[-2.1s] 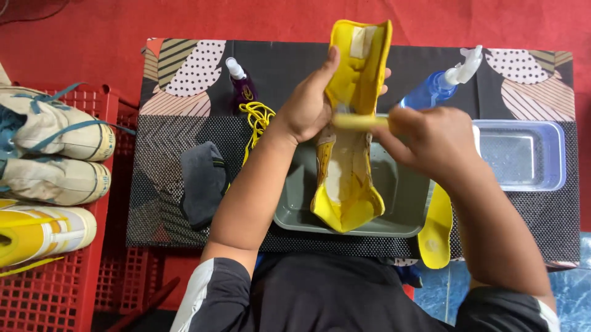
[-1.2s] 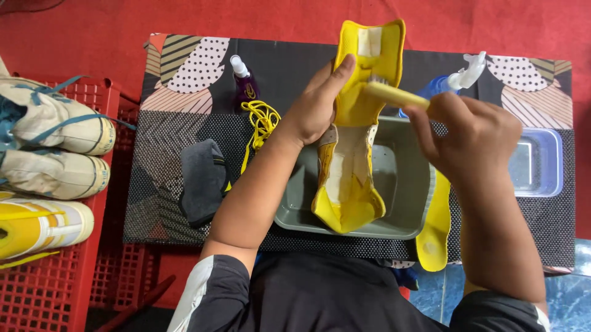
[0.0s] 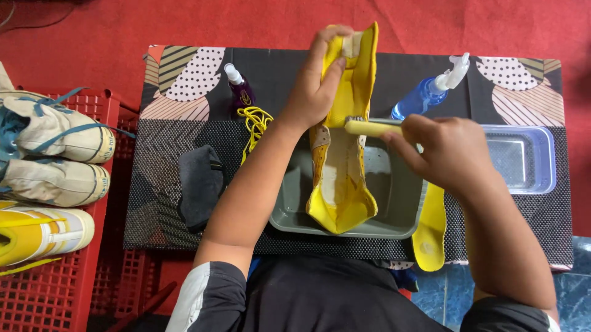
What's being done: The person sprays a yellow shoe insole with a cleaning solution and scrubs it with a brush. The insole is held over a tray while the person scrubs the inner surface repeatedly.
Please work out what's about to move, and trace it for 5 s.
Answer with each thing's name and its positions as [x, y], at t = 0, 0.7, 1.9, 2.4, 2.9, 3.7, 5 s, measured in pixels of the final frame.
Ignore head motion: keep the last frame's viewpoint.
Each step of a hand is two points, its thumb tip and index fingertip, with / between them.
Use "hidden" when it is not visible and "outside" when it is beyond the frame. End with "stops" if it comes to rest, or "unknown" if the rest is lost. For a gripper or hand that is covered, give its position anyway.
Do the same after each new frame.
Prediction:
pale yellow scrub brush: [382, 131] [374, 125] [376, 130] [388, 94] [375, 123] [371, 132] [380, 96]
left hand: [342, 62]/[346, 27] [334, 69]/[360, 67] [332, 68]/[350, 67] [334, 71]/[351, 72] [330, 68]/[349, 65] [333, 73]/[358, 69] [332, 67]/[350, 65]
right hand: [387, 137]/[411, 140] [380, 129]/[402, 136] [379, 132]/[404, 138] [392, 99]/[419, 110] [381, 126]/[407, 133] [385, 138]/[377, 123] [398, 105]/[402, 99]

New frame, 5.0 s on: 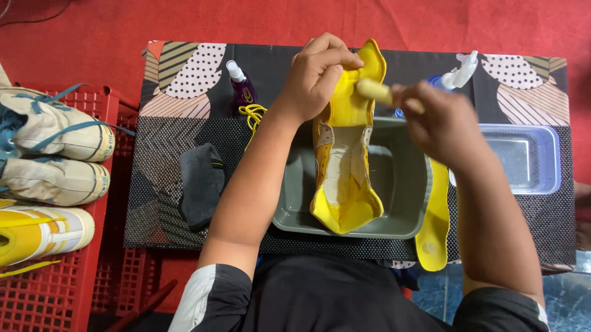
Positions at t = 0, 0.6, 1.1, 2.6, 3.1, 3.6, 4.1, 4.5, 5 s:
pale yellow scrub brush: [386, 95] [371, 123] [371, 133] [382, 117] [381, 115] [373, 128] [367, 132] [379, 96] [375, 106]
left hand: [337, 66]/[355, 63] [337, 65]/[354, 64] [338, 67]/[354, 64] [342, 73]/[366, 74] stops
right hand: [404, 104]/[408, 99] [389, 134]/[386, 120] [389, 145]/[385, 132] [399, 126]/[400, 119] [400, 124]/[399, 120] [391, 132]/[388, 122] [385, 138]/[385, 131] [397, 110]/[401, 104] [393, 115]/[390, 107]

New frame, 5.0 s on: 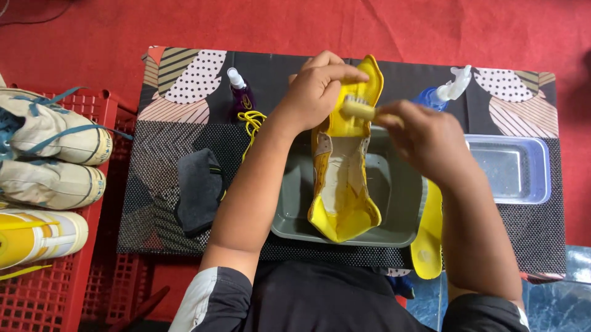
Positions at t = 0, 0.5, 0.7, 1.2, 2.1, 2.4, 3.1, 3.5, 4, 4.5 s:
pale yellow scrub brush: [371, 113] [374, 115] [371, 137] [366, 148] [350, 109] [359, 126] [345, 116] [366, 105] [366, 132] [377, 132]
left hand: [338, 81]/[363, 82] [333, 76]/[356, 72] [333, 74]/[356, 72] [334, 73]/[357, 74] [334, 62]/[350, 68] [315, 53]/[347, 70] [342, 71]/[346, 53] [337, 68]/[345, 65] [375, 85]/[370, 76] [371, 87]/[366, 77]
right hand: [389, 122]/[386, 115] [391, 126]/[389, 115] [391, 140]/[387, 129] [382, 149]/[378, 140] [367, 120]/[367, 112] [376, 134]/[379, 126] [364, 125]/[365, 122] [380, 118]/[380, 114] [386, 144]/[384, 139] [394, 147]/[391, 136]

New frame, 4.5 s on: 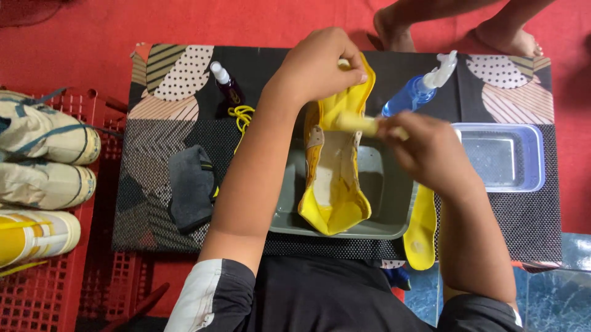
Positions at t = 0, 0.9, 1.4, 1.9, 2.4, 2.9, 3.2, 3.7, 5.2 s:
pale yellow scrub brush: [369, 125] [354, 145] [369, 140] [358, 147] [373, 125] [367, 144] [368, 113] [374, 95] [358, 129]
left hand: [362, 78]/[357, 68] [362, 61]/[360, 69] [361, 62]/[364, 65] [360, 55]/[360, 65] [362, 56]/[360, 76] [359, 52]/[362, 75] stops
right hand: [387, 140]/[384, 128] [376, 151]/[367, 141] [393, 147]/[386, 137] [378, 153]/[373, 141] [391, 129]/[389, 122] [383, 146]/[377, 134] [387, 123]/[388, 118] [387, 107]/[387, 97] [371, 150]/[358, 129]

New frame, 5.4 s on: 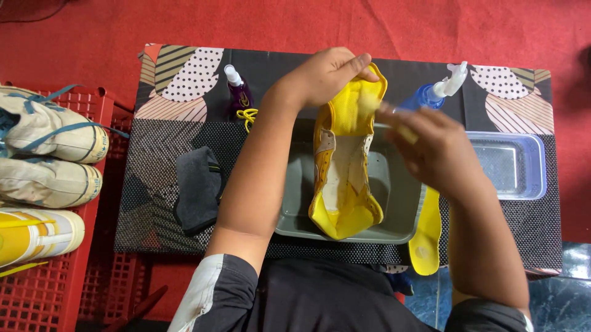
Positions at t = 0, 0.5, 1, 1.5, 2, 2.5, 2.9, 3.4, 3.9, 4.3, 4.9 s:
pale yellow scrub brush: [386, 117] [377, 134] [380, 131] [380, 139] [372, 132] [380, 111] [385, 110] [375, 134] [363, 143] [355, 120] [358, 124]
left hand: [369, 60]/[371, 81] [366, 68]/[373, 73] [368, 55]/[371, 70] [366, 55]/[370, 73] [365, 53]/[351, 70] [367, 52]/[367, 71] [369, 49]/[349, 70] [369, 53]/[353, 73] [368, 52]/[352, 70] [355, 40]/[372, 69] [352, 33]/[373, 71]
right hand: [389, 137]/[377, 111] [382, 152]/[375, 126] [382, 148]/[379, 128] [381, 157]/[381, 133] [373, 147]/[369, 122] [385, 128]/[380, 104] [385, 129]/[383, 103] [378, 149]/[377, 130] [371, 157]/[367, 140] [361, 135]/[356, 115] [364, 140]/[359, 121]

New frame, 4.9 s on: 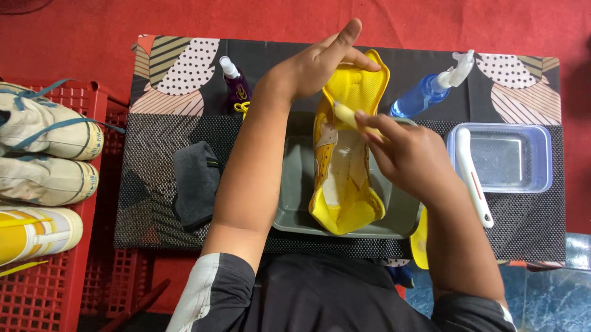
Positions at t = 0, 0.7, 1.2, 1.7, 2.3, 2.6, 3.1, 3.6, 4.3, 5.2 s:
pale yellow scrub brush: [358, 123] [359, 133] [358, 102] [375, 91] [365, 131] [365, 119] [387, 96] [386, 104] [381, 101] [371, 141]
left hand: [353, 29]/[375, 68] [352, 35]/[374, 67] [340, 22]/[372, 65] [344, 27]/[371, 71] [361, 41]/[371, 69] [355, 37]/[369, 67] [356, 40]/[371, 70] [357, 40]/[371, 71] [360, 41]/[371, 70] [365, 41]/[373, 71]
right hand: [365, 139]/[360, 120] [369, 146]/[364, 130] [366, 118]/[361, 104] [377, 109]/[378, 97] [383, 141]/[377, 126] [375, 129]/[372, 115] [392, 116]/[391, 101] [390, 121]/[390, 107] [391, 114]/[393, 104] [386, 152]/[383, 138]

